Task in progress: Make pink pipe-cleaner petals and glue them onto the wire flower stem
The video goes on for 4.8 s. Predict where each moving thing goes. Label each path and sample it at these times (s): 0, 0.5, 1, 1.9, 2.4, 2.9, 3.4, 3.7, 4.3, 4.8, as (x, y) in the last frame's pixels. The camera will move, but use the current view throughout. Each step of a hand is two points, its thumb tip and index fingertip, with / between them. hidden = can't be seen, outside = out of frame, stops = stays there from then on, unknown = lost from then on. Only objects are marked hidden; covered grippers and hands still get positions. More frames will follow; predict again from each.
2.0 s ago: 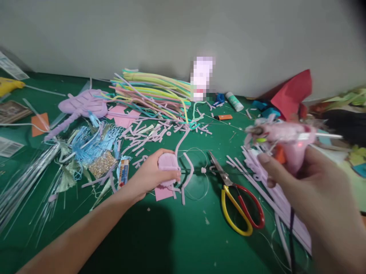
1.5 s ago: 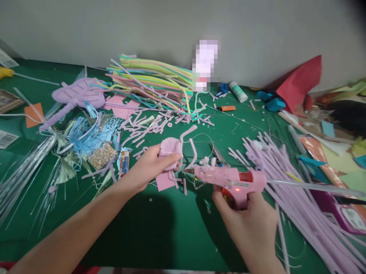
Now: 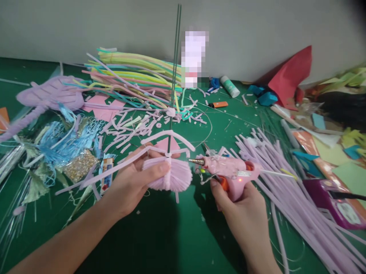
pink hot glue gun: (232, 169) (234, 170) (233, 171) (233, 171) (237, 164) (240, 151) stops
pink pipe-cleaner flower on wire stem: (168, 174) (169, 177) (168, 176) (168, 176) (167, 177) (168, 182) (173, 190) (175, 189) (178, 187) (177, 185)
left hand: (171, 163)/(161, 164) (171, 166)/(160, 169) (170, 166)/(161, 169) (170, 166)/(162, 168) (168, 166)/(160, 168) (171, 171)/(160, 173) (179, 176)/(166, 178) (183, 180)/(165, 174) (182, 176)/(163, 160) (181, 176)/(157, 158)
right hand: (213, 180)/(227, 197) (214, 183)/(227, 198) (215, 185)/(228, 199) (216, 184)/(228, 198) (218, 174)/(233, 188) (228, 165)/(227, 159) (210, 182)/(201, 176) (208, 181)/(198, 182) (203, 177)/(198, 179) (204, 182)/(201, 181)

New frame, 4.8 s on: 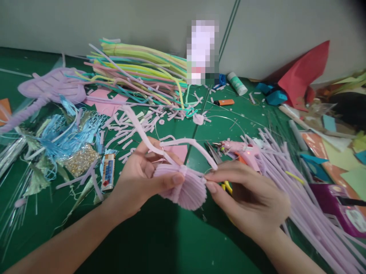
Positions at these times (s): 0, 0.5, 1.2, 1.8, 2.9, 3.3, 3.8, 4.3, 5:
pink pipe-cleaner flower on wire stem: (181, 185) (179, 181) (178, 179) (182, 191) (172, 170) (168, 167) (165, 163) (160, 160) (159, 161)
left hand: (185, 176)/(160, 155) (184, 175)/(157, 154) (186, 175)/(166, 158) (186, 181)/(168, 163) (182, 163)/(165, 150) (178, 162)/(163, 151) (176, 158)/(163, 149) (173, 158)/(166, 151) (171, 158)/(168, 152)
right hand: (208, 182)/(206, 182) (205, 178)/(203, 171) (198, 175)/(197, 175) (201, 181)/(201, 188) (196, 162)/(195, 166) (185, 158)/(184, 159) (183, 159)/(180, 158) (180, 167)/(177, 157) (180, 160)/(178, 154)

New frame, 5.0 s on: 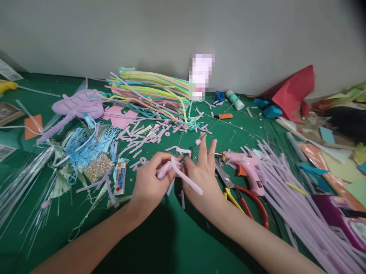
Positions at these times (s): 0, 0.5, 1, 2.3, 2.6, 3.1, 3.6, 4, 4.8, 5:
left hand: (177, 167)/(174, 161) (181, 161)/(171, 158) (177, 160)/(169, 155) (180, 163)/(171, 156) (182, 164)/(173, 156) (184, 165)/(174, 155) (178, 160)/(168, 153) (179, 161)/(169, 153) (182, 166)/(177, 165) (187, 177)/(182, 173)
right hand: (185, 168)/(183, 163) (187, 162)/(188, 161) (187, 162)/(188, 159) (188, 177)/(188, 169) (184, 182)/(188, 177) (189, 171)/(189, 173) (182, 176)/(183, 178) (178, 180)/(178, 181) (203, 154)/(203, 157) (207, 166)/(212, 168)

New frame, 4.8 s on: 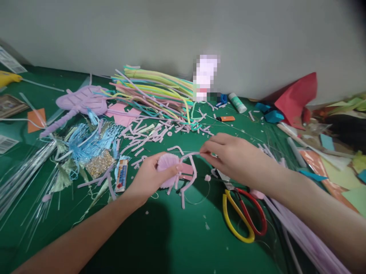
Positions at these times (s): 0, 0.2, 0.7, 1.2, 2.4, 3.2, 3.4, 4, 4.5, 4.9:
pink pipe-cleaner flower on wire stem: (169, 169) (171, 172) (166, 163) (166, 163) (164, 161) (169, 165) (171, 168) (174, 170) (179, 166) (183, 153)
left hand: (184, 166)/(178, 165) (189, 177)/(184, 172) (181, 168)/(174, 166) (180, 168)/(173, 165) (178, 158)/(174, 161) (184, 167)/(179, 167) (186, 178)/(183, 172) (184, 183)/(185, 171) (178, 166)/(182, 163) (183, 169)/(181, 166)
right hand: (205, 154)/(205, 158) (209, 167)/(214, 169) (185, 175)/(186, 173) (184, 179)/(183, 171) (205, 174)/(196, 169) (199, 140)/(195, 144) (198, 127)/(201, 132) (189, 184)/(185, 180) (192, 175)/(193, 183) (195, 163)/(196, 170)

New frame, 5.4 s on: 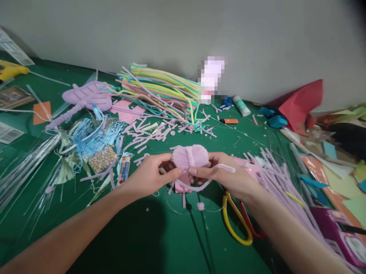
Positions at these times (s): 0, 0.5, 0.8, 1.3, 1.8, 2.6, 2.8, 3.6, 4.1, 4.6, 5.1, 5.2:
pink pipe-cleaner flower on wire stem: (190, 158) (192, 161) (192, 161) (192, 157) (193, 161) (197, 159) (197, 159) (195, 149) (165, 148) (171, 152) (176, 168) (176, 168)
left hand: (184, 172)/(180, 173) (180, 174)/(173, 183) (180, 175)/(176, 179) (178, 175)/(180, 178) (174, 171)/(176, 175) (185, 173)/(178, 180) (186, 174)/(180, 178) (179, 157)/(183, 132) (167, 147)/(154, 149) (176, 155)/(166, 150) (180, 182)/(176, 158) (180, 184)/(176, 157)
right hand: (188, 176)/(188, 169) (186, 179)/(195, 177) (187, 179)/(194, 176) (188, 175)/(193, 172) (190, 179)/(192, 175) (193, 180)/(196, 173) (193, 180)/(196, 173) (197, 169)/(187, 174) (193, 156)/(178, 165) (188, 165)/(187, 166) (189, 173)/(191, 176) (189, 172)/(190, 176)

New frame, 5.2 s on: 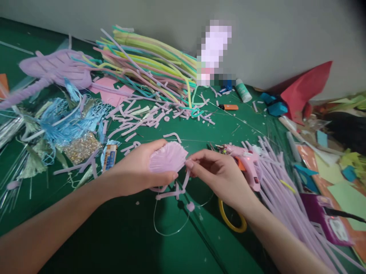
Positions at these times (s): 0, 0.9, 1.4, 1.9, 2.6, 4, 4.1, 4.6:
pink hot glue gun: (246, 157) (247, 157) (237, 149) (231, 148) (230, 152) stops
left hand: (173, 175)/(169, 146) (179, 168)/(172, 149) (181, 166)/(169, 145) (186, 166)/(174, 147) (183, 169)/(174, 146) stops
right hand: (184, 163)/(184, 167) (235, 163)/(251, 169) (230, 161)/(246, 157) (220, 161)/(238, 154) (221, 164)/(238, 160) stops

